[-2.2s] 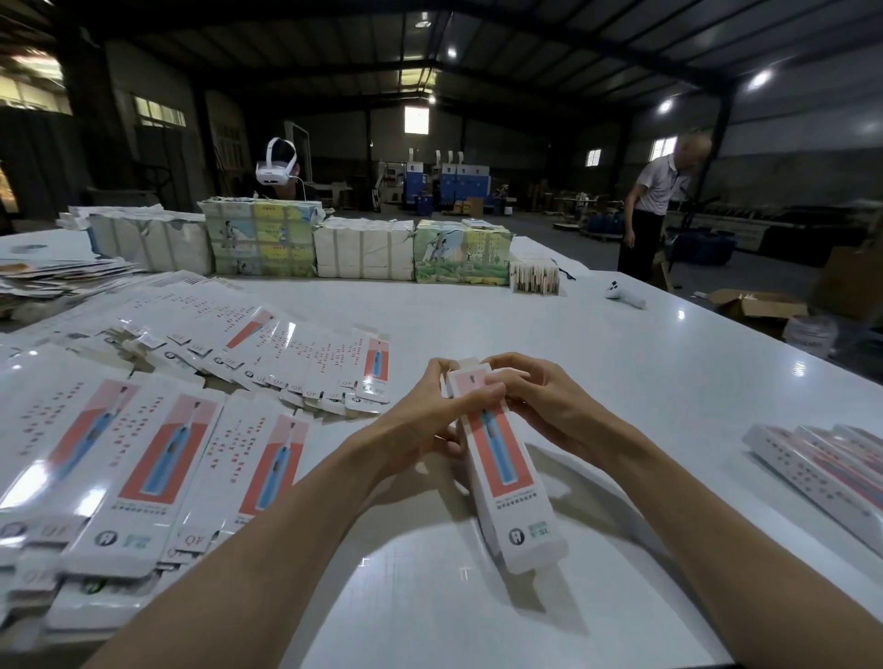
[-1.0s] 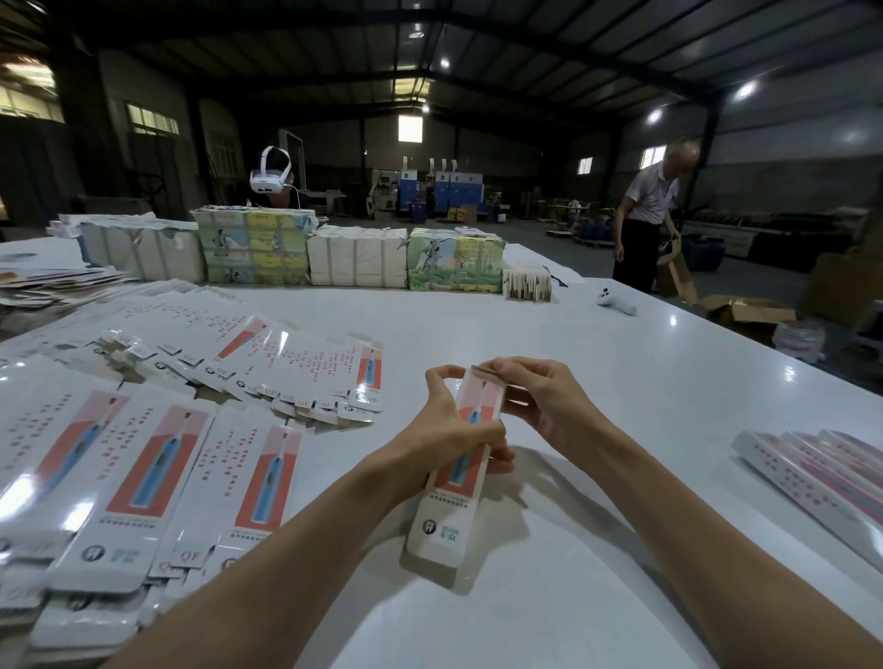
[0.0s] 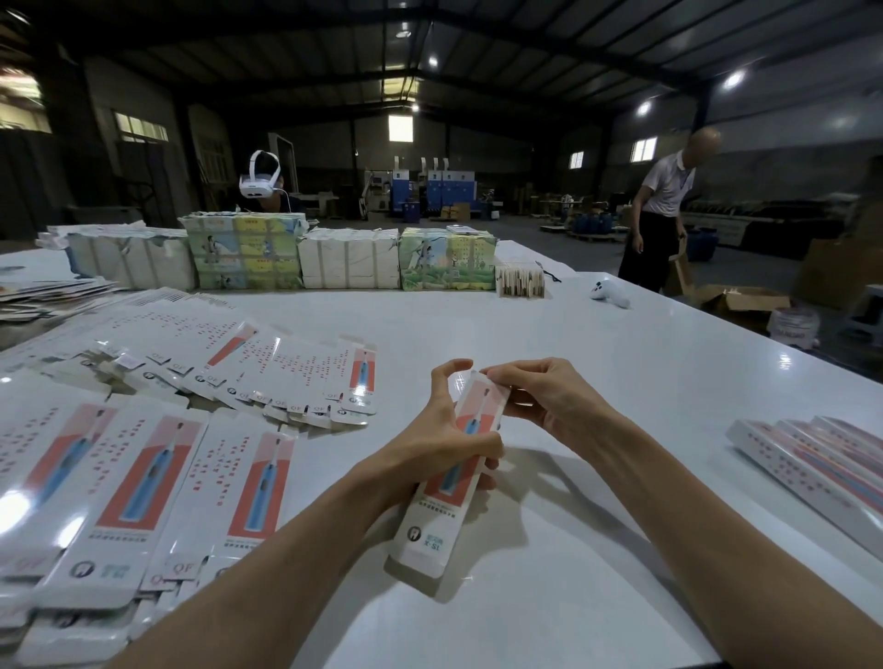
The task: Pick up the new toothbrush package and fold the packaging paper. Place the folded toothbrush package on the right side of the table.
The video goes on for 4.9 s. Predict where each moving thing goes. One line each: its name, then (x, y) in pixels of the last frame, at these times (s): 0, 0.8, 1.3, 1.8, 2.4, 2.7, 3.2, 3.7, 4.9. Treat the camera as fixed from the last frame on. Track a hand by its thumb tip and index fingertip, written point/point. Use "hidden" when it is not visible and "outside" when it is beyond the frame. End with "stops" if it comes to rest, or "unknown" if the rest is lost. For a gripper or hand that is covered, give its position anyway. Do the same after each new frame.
white and pink toothbrush box: (451, 473) (442, 454) (471, 471) (462, 427) (608, 419) (794, 479) (780, 475) stops
white and pink toothbrush box: (127, 492) (127, 492) (127, 492) (127, 492) (127, 492) (127, 492) (127, 492) (127, 492) (351, 428)
left hand: (507, 447)/(478, 363) (487, 385)/(464, 355) (465, 379)/(460, 383) (445, 379)/(423, 382) (481, 393)/(473, 383) (480, 410)/(490, 403) (473, 421)/(490, 417) (402, 403)/(374, 407) (369, 391)/(376, 391)
right hand: (491, 373)/(482, 378) (482, 366)/(471, 361) (483, 374)/(471, 381) (438, 449)/(431, 380) (603, 445)/(607, 385) (781, 485)/(777, 431) (587, 418)/(584, 388) (472, 419)/(467, 420) (474, 417)/(462, 424)

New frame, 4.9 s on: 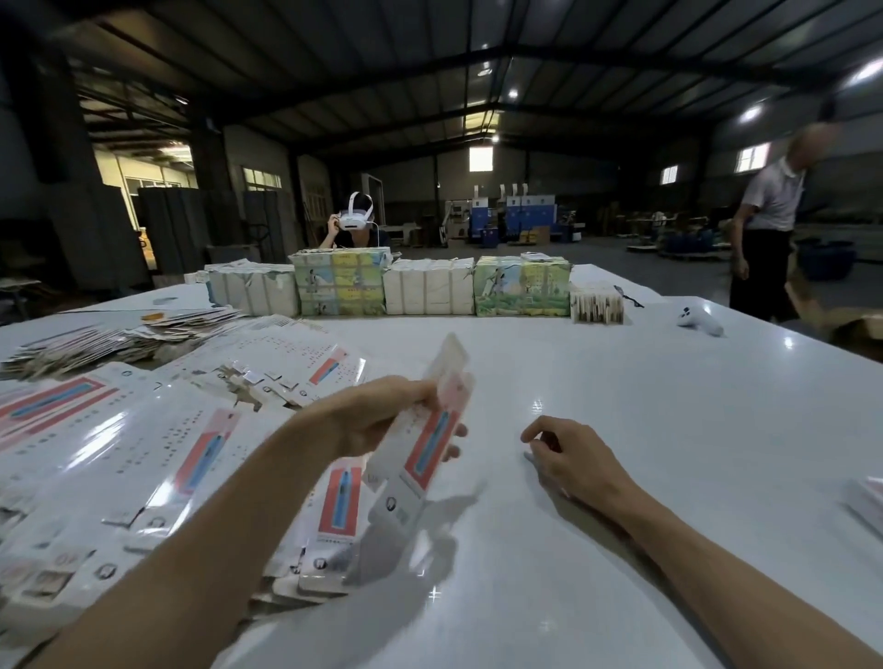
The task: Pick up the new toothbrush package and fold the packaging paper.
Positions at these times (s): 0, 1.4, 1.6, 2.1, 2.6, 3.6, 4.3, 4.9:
white and pink toothbrush box: (418, 439) (489, 461) (493, 461) (477, 447) (486, 446) (491, 468) (492, 474) (492, 475)
left hand: (438, 411)/(445, 411) (503, 390)/(541, 433) (514, 388)/(548, 432) (488, 387)/(528, 410) (498, 377)/(506, 371) (556, 453)/(521, 388) (562, 462)/(527, 385) (564, 464)/(538, 373)
right hand: (538, 443)/(526, 448) (533, 389)/(530, 402) (534, 382)/(521, 387) (521, 392)/(529, 381) (526, 383)/(529, 364) (551, 389)/(545, 382) (553, 386)/(547, 390) (560, 386)/(550, 392)

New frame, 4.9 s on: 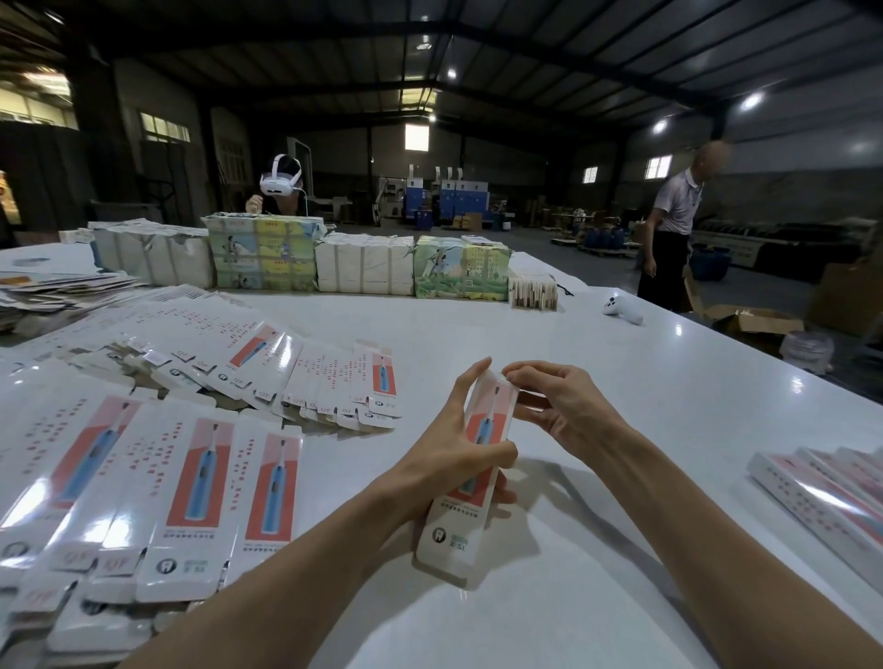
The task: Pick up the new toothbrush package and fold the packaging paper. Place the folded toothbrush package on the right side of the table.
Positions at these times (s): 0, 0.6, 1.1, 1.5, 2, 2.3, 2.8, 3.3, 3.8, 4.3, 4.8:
white and pink toothbrush box: (468, 472) (458, 470) (457, 470) (486, 452) (500, 435) (694, 487) (875, 555) (817, 515) stops
white and pink toothbrush box: (181, 494) (181, 494) (181, 494) (181, 494) (181, 494) (181, 494) (181, 494) (181, 494) (181, 494) (154, 546) (171, 498)
left hand: (518, 449)/(493, 357) (510, 445)/(479, 367) (505, 443)/(465, 376) (463, 386)/(449, 370) (475, 377)/(494, 405) (504, 425)/(517, 423) (509, 441)/(530, 441) (460, 417)/(474, 425) (305, 491)/(228, 446) (251, 499)/(163, 400) (223, 399)/(188, 405)
right hand: (511, 370)/(502, 376) (498, 378)/(487, 371) (486, 380)/(482, 384) (470, 388)/(476, 384) (495, 452)/(496, 413) (670, 492)/(673, 449) (719, 478)/(721, 433) (494, 414)/(490, 411) (497, 422)/(488, 428) (497, 425)/(487, 437) (496, 428)/(485, 437)

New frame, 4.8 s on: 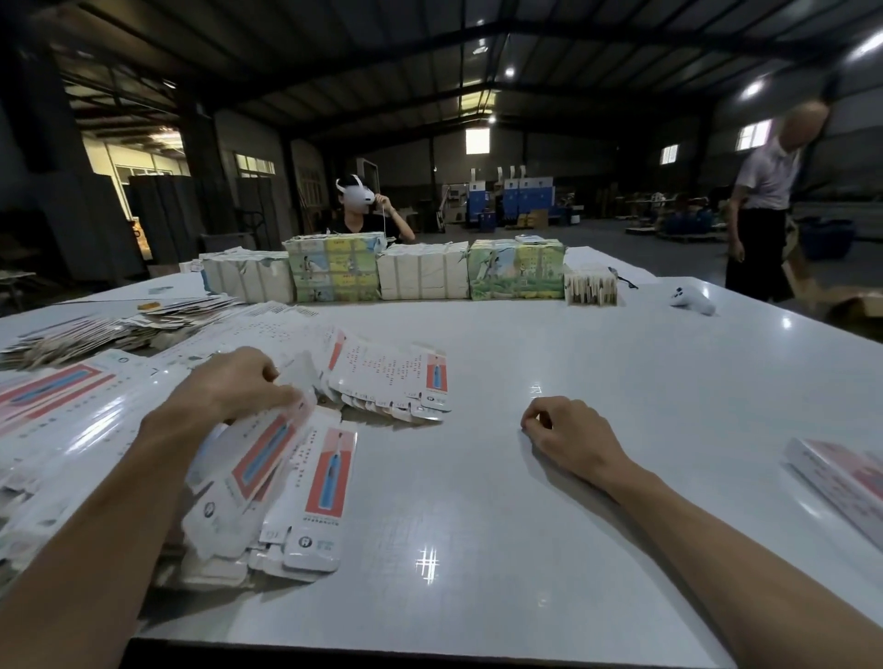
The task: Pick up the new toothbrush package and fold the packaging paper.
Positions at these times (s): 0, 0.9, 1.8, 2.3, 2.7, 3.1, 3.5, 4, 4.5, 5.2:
white and pink toothbrush box: (252, 461) (489, 441) (472, 441) (484, 440) (492, 440) (486, 449) (494, 458) (488, 463) (484, 460) (501, 452)
left hand: (296, 394)/(269, 398) (477, 368)/(517, 404) (491, 373)/(520, 408) (481, 369)/(485, 354) (540, 398)/(511, 358) (547, 420)/(504, 365) (558, 435)/(524, 380) (559, 440)/(520, 372) (552, 433)/(519, 369) (514, 387)/(493, 371)
right hand: (536, 421)/(526, 429) (522, 380)/(518, 365) (514, 368)/(519, 361) (516, 368)/(529, 351) (524, 367)/(522, 357) (541, 355)/(534, 360) (550, 378)/(530, 369) (547, 376)/(534, 379) (541, 372)/(526, 369) (521, 387)/(528, 370)

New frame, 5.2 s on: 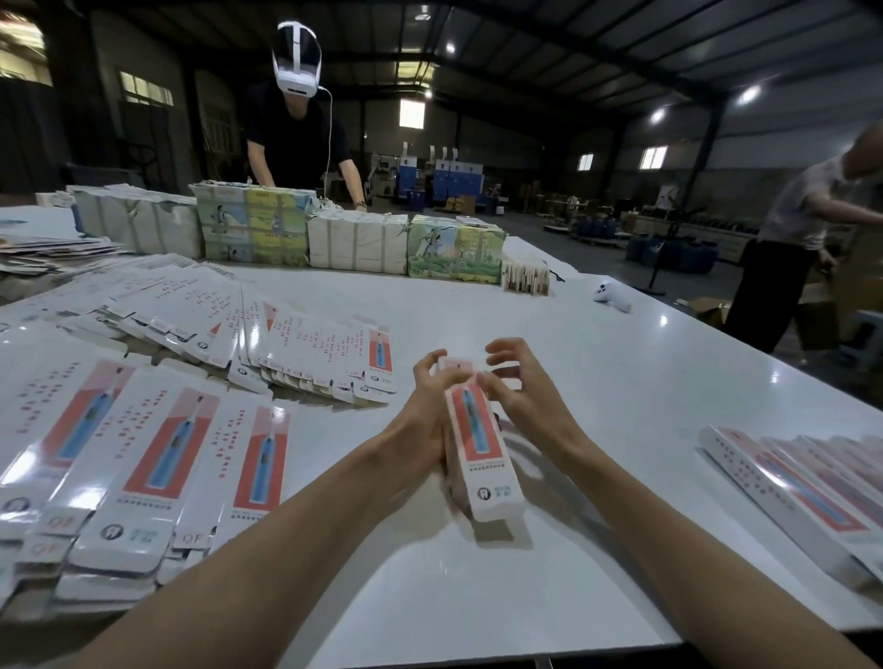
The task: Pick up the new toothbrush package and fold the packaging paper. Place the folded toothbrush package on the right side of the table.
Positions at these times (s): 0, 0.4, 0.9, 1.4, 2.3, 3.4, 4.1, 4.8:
white and pink toothbrush box: (479, 441) (474, 414) (710, 465) (750, 468) stops
white and pink toothbrush box: (152, 463) (152, 463) (152, 463) (152, 463) (159, 459) (424, 407) (471, 413) (467, 399)
left hand: (473, 370)/(448, 352) (463, 361)/(463, 354) (489, 408)/(507, 406) (489, 413)/(509, 413) (313, 442)/(251, 405) (398, 370)/(405, 372) (454, 352)/(491, 390) (446, 351)/(459, 350)
right hand: (478, 371)/(485, 354) (455, 418)/(469, 404) (686, 464)/(688, 437) (605, 404)/(606, 377) (483, 388)/(473, 394) (482, 365)/(467, 357) (489, 341)/(486, 352) (474, 347)/(482, 330)

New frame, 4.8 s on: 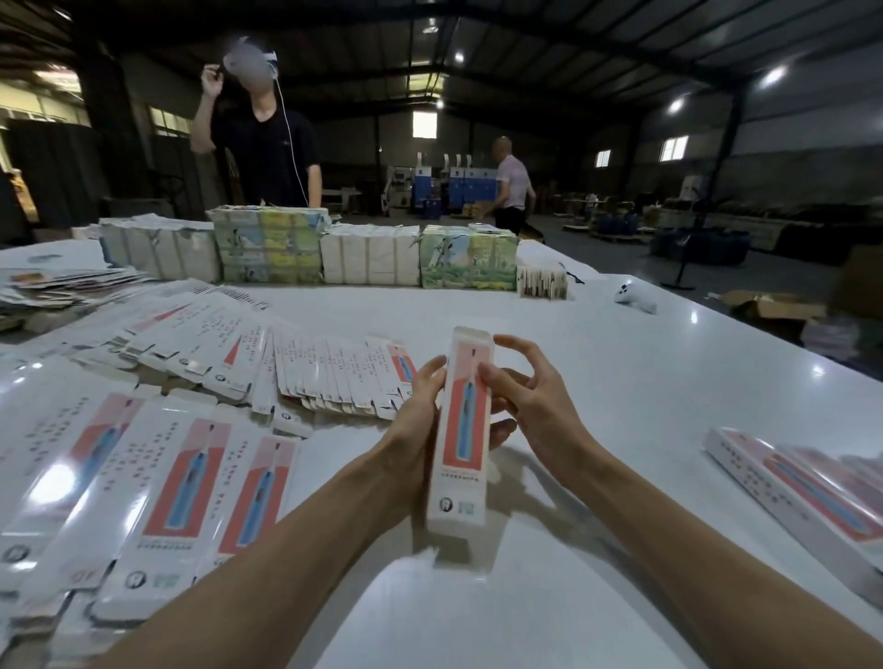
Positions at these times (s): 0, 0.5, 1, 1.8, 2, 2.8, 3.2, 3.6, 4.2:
white and pink toothbrush box: (462, 430) (464, 443) (464, 463) (467, 469) (470, 467) (457, 464) (481, 434) (579, 414) (734, 477)
left hand: (453, 367)/(468, 366) (504, 394)/(462, 351) (518, 433)/(473, 365) (525, 446)/(487, 355) (527, 445)/(489, 348) (513, 431)/(467, 365) (461, 361)/(445, 354) (510, 439)/(525, 434) (509, 464)/(532, 471)
right hand: (482, 363)/(491, 344) (482, 364)/(480, 344) (511, 351)/(505, 348) (513, 363)/(503, 361) (514, 365)/(503, 362) (492, 375)/(483, 368) (458, 404)/(459, 376) (580, 440)/(581, 386) (693, 462)/(702, 428)

